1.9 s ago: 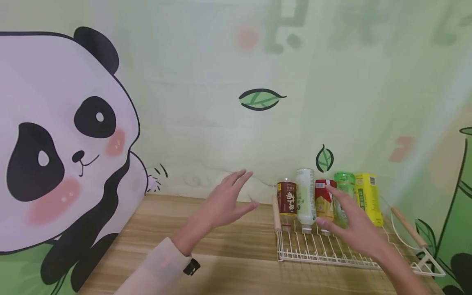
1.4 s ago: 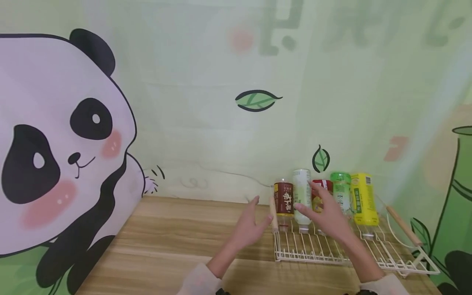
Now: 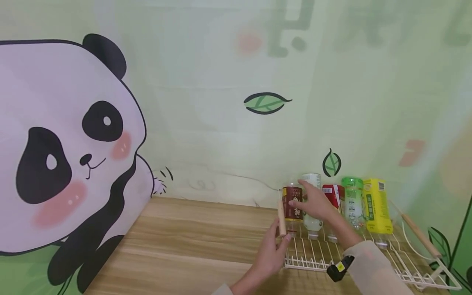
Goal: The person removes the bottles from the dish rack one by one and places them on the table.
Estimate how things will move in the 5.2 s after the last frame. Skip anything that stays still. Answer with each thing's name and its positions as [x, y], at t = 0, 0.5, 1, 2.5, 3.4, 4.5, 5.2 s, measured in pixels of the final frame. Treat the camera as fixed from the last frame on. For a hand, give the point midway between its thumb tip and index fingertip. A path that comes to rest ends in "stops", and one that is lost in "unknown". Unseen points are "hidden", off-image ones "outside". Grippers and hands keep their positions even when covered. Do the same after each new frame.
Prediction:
dark brown label bottle: [293, 205] [293, 205] [295, 209] [291, 201] [280, 211] [270, 217] [266, 213]
left hand: [278, 218] [277, 218] [277, 219] [266, 190] [264, 202] [261, 211] [260, 208]
right hand: [287, 187] [286, 186] [286, 190] [286, 192] [278, 208] [270, 210] [273, 203]

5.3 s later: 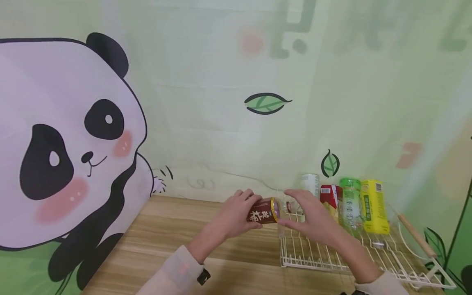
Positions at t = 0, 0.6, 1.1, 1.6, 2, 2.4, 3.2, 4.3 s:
dark brown label bottle: [265, 211] [246, 201] [210, 186] [174, 191] [164, 198] [159, 203] stops
white label bottle: [310, 187] [310, 187] [310, 187] [310, 187] [310, 187] [308, 205] [299, 205] [304, 203]
left hand: [258, 206] [242, 198] [209, 185] [175, 188] [167, 195] [163, 201] [162, 202] [158, 198]
right hand: [275, 200] [290, 195] [300, 186] [308, 185] [306, 187] [306, 191] [298, 196] [297, 203]

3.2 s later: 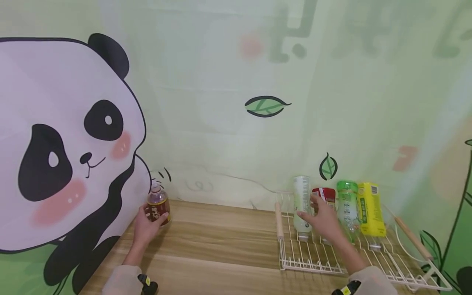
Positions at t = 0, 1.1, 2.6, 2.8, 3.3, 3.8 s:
white label bottle: [302, 206] [308, 204] [301, 228] [302, 230] [299, 230] [268, 209]
left hand: [160, 204] [157, 200] [265, 216] [267, 218] [265, 219] [245, 203]
right hand: [296, 199] [296, 206] [279, 219] [276, 220] [272, 219] [284, 204]

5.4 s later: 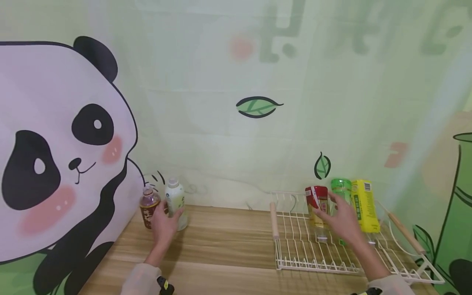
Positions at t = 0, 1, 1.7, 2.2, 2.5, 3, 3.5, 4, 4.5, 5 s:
red and gold label bottle: [318, 210] [315, 207] [314, 208] [312, 206] [314, 205] [308, 197] [280, 205] [269, 222] [267, 227] [267, 228]
left hand: [178, 200] [177, 201] [177, 202] [177, 202] [178, 210] [212, 213] [251, 202] [261, 212] [257, 216] [256, 217]
right hand: [312, 196] [310, 202] [308, 210] [307, 210] [308, 210] [303, 202] [281, 207] [270, 217] [268, 220] [267, 219]

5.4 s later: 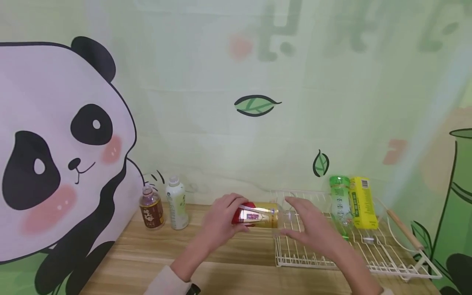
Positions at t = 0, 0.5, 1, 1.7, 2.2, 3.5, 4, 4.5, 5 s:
red and gold label bottle: [258, 216] [228, 194] [203, 190] [199, 201] [198, 209] [199, 210] [198, 206] stops
green plastic bottle: [341, 206] [341, 206] [341, 206] [341, 206] [339, 208] [333, 208] [307, 195] [275, 192] [261, 203]
left hand: [246, 210] [220, 193] [202, 191] [199, 201] [199, 208] [200, 218] [221, 214] [233, 200] [235, 197]
right hand: [277, 209] [295, 196] [312, 187] [332, 192] [331, 203] [327, 208] [312, 198] [291, 200] [277, 210]

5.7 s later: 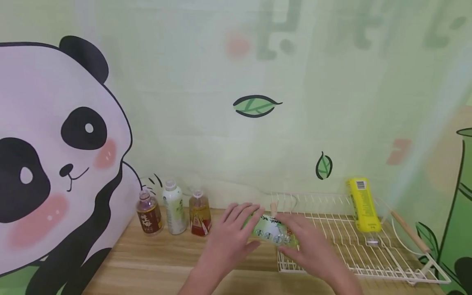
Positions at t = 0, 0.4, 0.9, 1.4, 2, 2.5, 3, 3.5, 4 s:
green plastic bottle: [267, 229] [263, 233] [263, 233] [262, 236] [252, 221] [231, 200] [225, 200] [223, 210] [222, 212]
left hand: [258, 222] [256, 227] [254, 227] [253, 229] [244, 216] [229, 196] [224, 197] [221, 206] [221, 209]
right hand: [270, 225] [267, 229] [268, 228] [267, 230] [274, 212] [305, 193] [339, 185] [351, 197] [353, 207]

